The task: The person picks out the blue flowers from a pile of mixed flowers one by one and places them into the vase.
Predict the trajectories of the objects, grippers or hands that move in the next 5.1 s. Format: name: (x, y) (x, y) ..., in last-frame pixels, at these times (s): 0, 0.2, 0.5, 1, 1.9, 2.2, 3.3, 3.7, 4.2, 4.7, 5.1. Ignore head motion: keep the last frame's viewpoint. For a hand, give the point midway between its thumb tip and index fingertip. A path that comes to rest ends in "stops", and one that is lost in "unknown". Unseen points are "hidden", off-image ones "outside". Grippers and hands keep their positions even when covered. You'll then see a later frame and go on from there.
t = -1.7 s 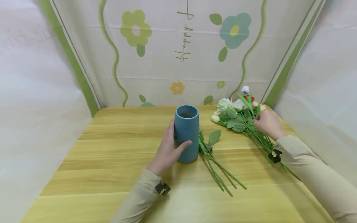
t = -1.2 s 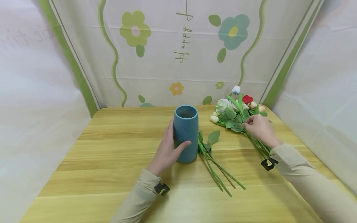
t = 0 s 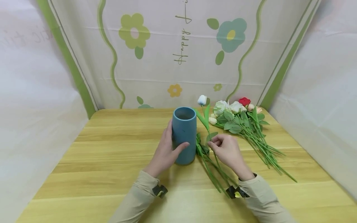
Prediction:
blue-and-white tulip: (208, 129) (208, 131) (207, 131) (204, 133) (200, 139) (200, 141) (199, 145) (200, 149) stops
right hand: (209, 145) (209, 147) (208, 147) (206, 149) (202, 153) (201, 155) (201, 155) (204, 150) (221, 143) (251, 132) (266, 136)

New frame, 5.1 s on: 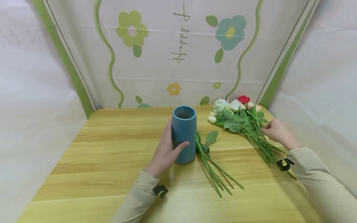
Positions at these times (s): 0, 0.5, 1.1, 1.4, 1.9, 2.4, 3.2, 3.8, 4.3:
pale pink tulip: (257, 121) (259, 120) (262, 119) (268, 112) (265, 105) (247, 105) (217, 128) (207, 135) (203, 148)

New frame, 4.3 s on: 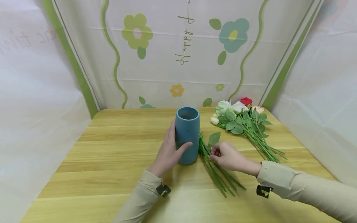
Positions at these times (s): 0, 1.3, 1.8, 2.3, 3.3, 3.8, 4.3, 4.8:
right hand: (212, 159) (214, 153) (230, 142) (257, 131) (257, 135) (257, 134) (254, 134) (236, 135)

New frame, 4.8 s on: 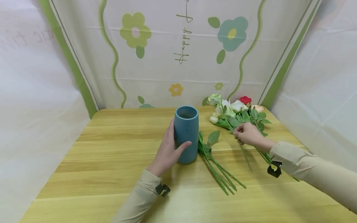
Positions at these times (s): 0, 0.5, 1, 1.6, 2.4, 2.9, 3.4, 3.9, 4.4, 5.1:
pale green rose: (224, 112) (203, 119) (199, 128) (201, 138) stops
white rose: (245, 116) (245, 116) (245, 116) (245, 116) (245, 116) (245, 116) (245, 116) (245, 115) (245, 114) (247, 104)
right hand: (235, 134) (215, 145) (210, 144) (208, 151) (237, 128) (255, 135) (258, 136) (258, 137) (258, 136) (258, 126)

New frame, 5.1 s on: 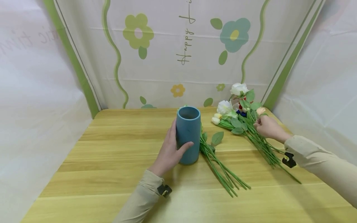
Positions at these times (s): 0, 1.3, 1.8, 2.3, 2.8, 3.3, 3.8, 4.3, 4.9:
white rose: (249, 105) (235, 108) (217, 118) (204, 129) (204, 135) (204, 136) (205, 140) stops
right hand: (260, 127) (240, 131) (225, 143) (211, 151) (210, 153) (212, 151) (210, 150) (220, 146) (252, 137)

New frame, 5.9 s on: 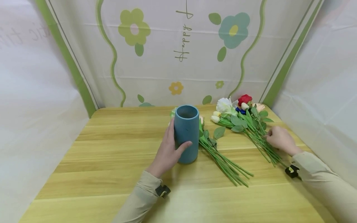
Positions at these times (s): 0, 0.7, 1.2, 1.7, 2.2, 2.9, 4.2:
red rose: (247, 102) (250, 94) (251, 90) (245, 88) (231, 88) (200, 98) (170, 118)
right hand: (271, 140) (272, 133) (275, 132) (269, 133) (256, 136) (233, 143) (216, 156)

